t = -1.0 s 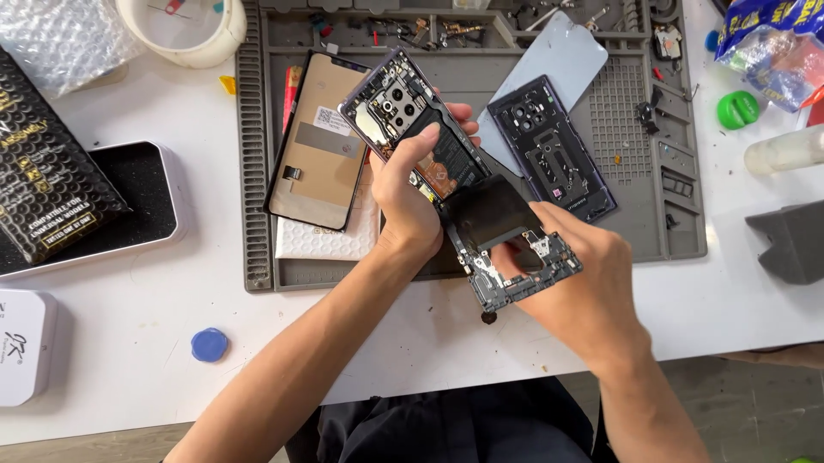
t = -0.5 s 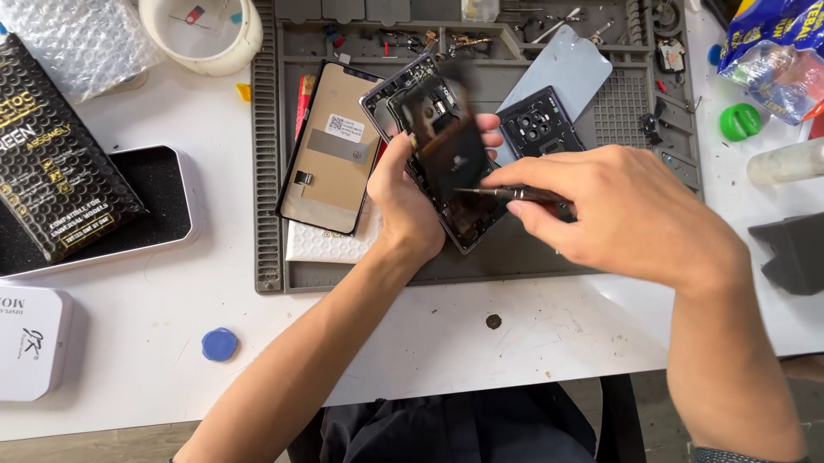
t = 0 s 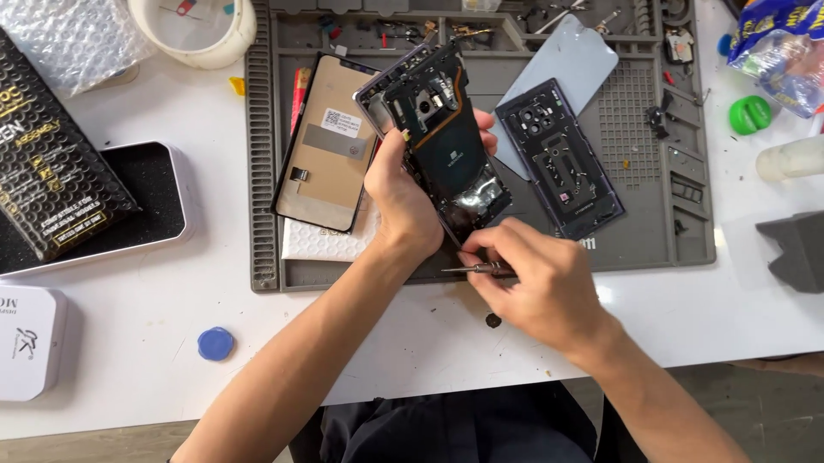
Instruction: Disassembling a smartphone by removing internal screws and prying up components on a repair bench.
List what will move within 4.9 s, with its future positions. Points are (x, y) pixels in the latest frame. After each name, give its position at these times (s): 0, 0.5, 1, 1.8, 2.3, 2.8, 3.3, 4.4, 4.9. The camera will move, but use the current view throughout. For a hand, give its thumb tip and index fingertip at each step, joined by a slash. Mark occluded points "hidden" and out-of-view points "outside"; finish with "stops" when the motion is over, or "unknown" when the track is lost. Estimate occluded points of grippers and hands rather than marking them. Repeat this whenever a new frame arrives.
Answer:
dark metal tweezers: (482, 269) (467, 274) (458, 273) (450, 338) (474, 333) (483, 340) (589, 212) hidden hidden
silver precision screwdriver with black cap: hidden hidden hidden hidden hidden hidden hidden (578, 167) (529, 200)
left hand: (410, 124)/(476, 122) (410, 134)/(470, 124) (427, 123)/(462, 123) (401, 116)/(468, 114) (410, 128)/(461, 117) (411, 128)/(457, 115) (411, 121)/(459, 112) (413, 114)/(474, 117) (413, 119)/(469, 116)
right hand: (479, 253)/(475, 257) (474, 249)/(467, 247) (457, 247)/(467, 243) (457, 304)/(440, 318) (512, 292)/(468, 301) (470, 307)/(467, 317) (561, 200)/(583, 192) (541, 179)/(578, 122) (468, 202)/(486, 183)

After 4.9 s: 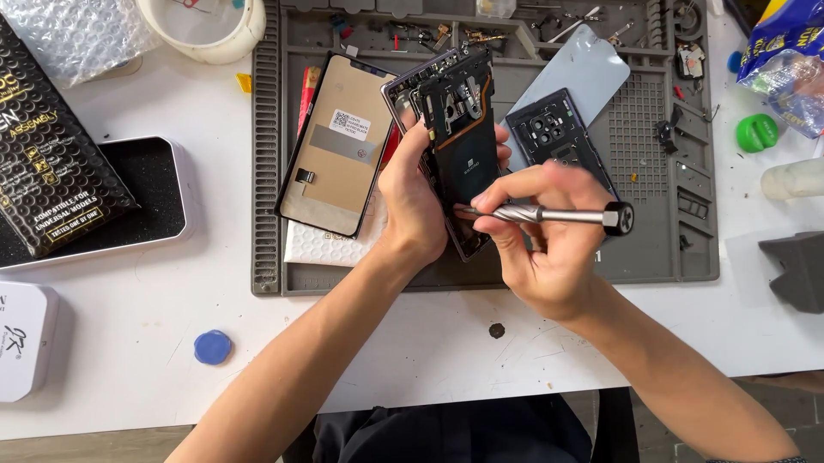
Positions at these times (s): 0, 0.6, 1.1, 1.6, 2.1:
silver precision screwdriver with black cap: (547, 215) (546, 165) (537, 173) (462, 124) (448, 138)
left hand: (427, 124)/(485, 124) (428, 122)/(486, 127) (435, 127)/(478, 107) (430, 138)/(432, 171) (431, 142)/(429, 178)
right hand: (484, 213)/(503, 195) (504, 185)/(557, 140) (487, 176)/(506, 154) (460, 172)/(452, 159) (456, 180)/(450, 173)

